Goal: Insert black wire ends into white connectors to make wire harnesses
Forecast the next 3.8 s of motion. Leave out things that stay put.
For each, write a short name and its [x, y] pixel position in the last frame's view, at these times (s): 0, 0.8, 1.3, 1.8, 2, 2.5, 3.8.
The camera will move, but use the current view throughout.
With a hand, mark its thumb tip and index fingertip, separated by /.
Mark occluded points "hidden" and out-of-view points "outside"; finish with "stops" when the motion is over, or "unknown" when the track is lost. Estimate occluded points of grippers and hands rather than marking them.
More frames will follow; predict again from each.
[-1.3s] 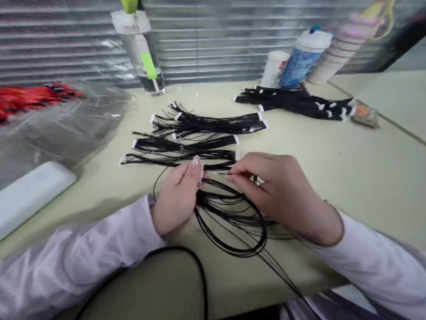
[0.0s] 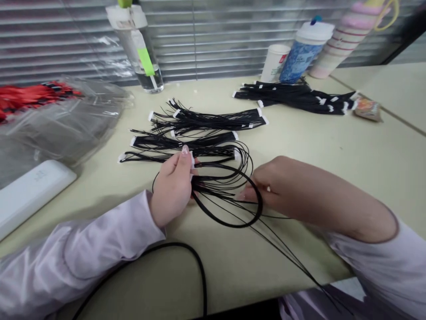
black wire harness with white connectors: [218, 188] [216, 193] [220, 194] [222, 195] [220, 197] [222, 201] [219, 191]
left hand: [187, 148]/[196, 164] [199, 152]/[201, 171] [197, 153]/[201, 172] [195, 153]/[200, 172] [201, 156]/[202, 179] [207, 163]/[204, 185] [191, 153]/[198, 169]
right hand: [240, 190]/[265, 199] [227, 192]/[242, 201] [245, 177]/[253, 186] [254, 150]/[250, 144] [230, 169]/[232, 179] [223, 173]/[230, 185] [240, 190]/[263, 201]

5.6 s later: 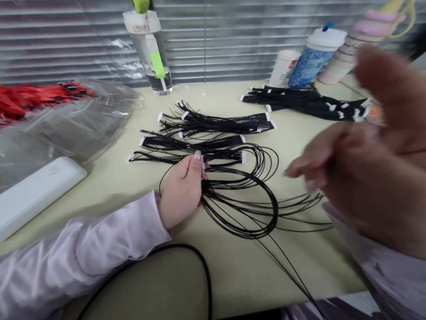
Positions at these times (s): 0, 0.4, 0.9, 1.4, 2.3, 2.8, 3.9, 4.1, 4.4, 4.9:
black wire harness with white connectors: [230, 194] [230, 201] [229, 202] [229, 205] [228, 194] [225, 193] [230, 201] [231, 200] [231, 201] [230, 207]
left hand: [203, 154]/[205, 170] [209, 159]/[209, 181] [208, 159]/[208, 182] [213, 166]/[209, 188] [199, 156]/[205, 169] [199, 156]/[206, 169] [210, 159]/[212, 181] [210, 160]/[212, 182] [211, 162]/[212, 184] [216, 171]/[212, 193]
right hand: [330, 143]/[339, 75] [241, 175]/[241, 182] [241, 176]/[239, 185] [231, 182]/[235, 190] [255, 182]/[274, 175] [235, 195]/[241, 206] [245, 173]/[252, 184] [244, 173]/[252, 186] [243, 174]/[249, 187] [228, 182]/[233, 193]

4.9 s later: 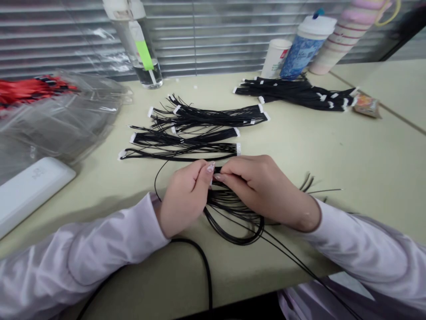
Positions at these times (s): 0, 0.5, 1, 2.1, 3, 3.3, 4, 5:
black wire harness with white connectors: [226, 199] [228, 202] [228, 202] [227, 200] [229, 191] [226, 186] [220, 184] [231, 186]
left hand: [211, 165]/[208, 186] [214, 165]/[210, 186] [210, 160]/[206, 182] [213, 163]/[208, 186] [208, 156]/[207, 176] [195, 150]/[200, 168] [196, 151]/[202, 168] [199, 152]/[202, 172]
right hand: [223, 175]/[228, 186] [222, 175]/[228, 185] [229, 172]/[230, 182] [223, 172]/[234, 185] [244, 148]/[246, 127] [259, 188]/[283, 199] [229, 189]/[242, 203] [353, 102]/[332, 72]

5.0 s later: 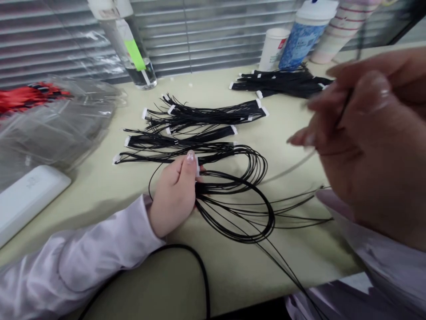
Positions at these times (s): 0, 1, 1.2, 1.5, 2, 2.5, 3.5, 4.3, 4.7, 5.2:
black wire harness with white connectors: [225, 190] [222, 198] [222, 199] [222, 199] [224, 193] [216, 188] [224, 197] [223, 197] [223, 197] [222, 202]
left hand: [192, 154]/[198, 173] [197, 156]/[199, 181] [197, 155]/[199, 182] [201, 158]/[201, 186] [191, 151]/[198, 171] [191, 149]/[198, 169] [199, 157]/[203, 182] [200, 157]/[200, 181] [200, 158]/[200, 182] [205, 162]/[203, 187]
right hand: [356, 93]/[331, 58] [240, 174]/[240, 187] [240, 173]/[240, 185] [231, 175]/[235, 186] [240, 179]/[257, 159] [223, 194]/[232, 206] [235, 170]/[236, 179] [231, 169]/[236, 181] [232, 170]/[236, 181] [223, 177]/[222, 184]

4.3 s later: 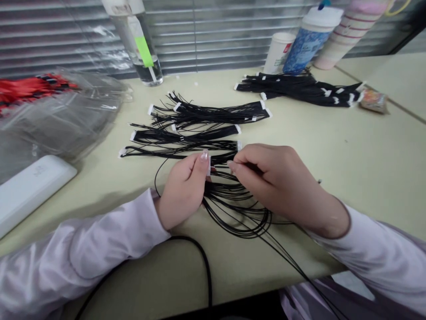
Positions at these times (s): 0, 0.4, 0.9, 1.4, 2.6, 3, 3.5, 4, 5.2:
black wire harness with white connectors: [228, 192] [228, 192] [227, 197] [229, 191] [220, 183] [217, 178] [220, 178] [220, 182] [228, 182]
left hand: [207, 153]/[206, 176] [207, 154]/[206, 178] [211, 158]/[208, 182] [210, 151]/[208, 176] [198, 153]/[203, 171] [191, 150]/[197, 171] [188, 145]/[197, 165] [189, 150]/[196, 169] [192, 145]/[197, 170]
right hand: [237, 166]/[241, 178] [237, 166]/[241, 177] [228, 173]/[227, 180] [247, 156]/[241, 128] [225, 199]/[234, 206] [224, 193]/[221, 199] [222, 196]/[222, 203] [214, 197]/[232, 214] unknown

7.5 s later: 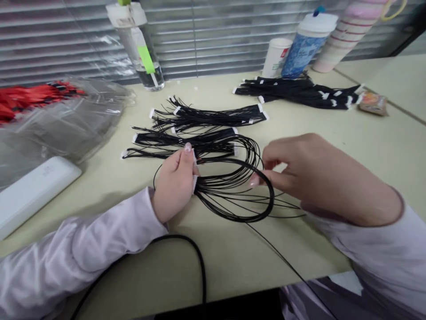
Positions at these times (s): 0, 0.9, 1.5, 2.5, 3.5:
black wire harness with white connectors: [226, 185] [214, 188] [226, 189] [225, 198] [226, 197]
left hand: [190, 146]/[194, 173] [192, 148]/[197, 173] [198, 151]/[200, 178] [203, 160]/[202, 184] [203, 159]/[202, 184]
right hand: [243, 177]/[272, 176] [221, 196]/[232, 205] unknown

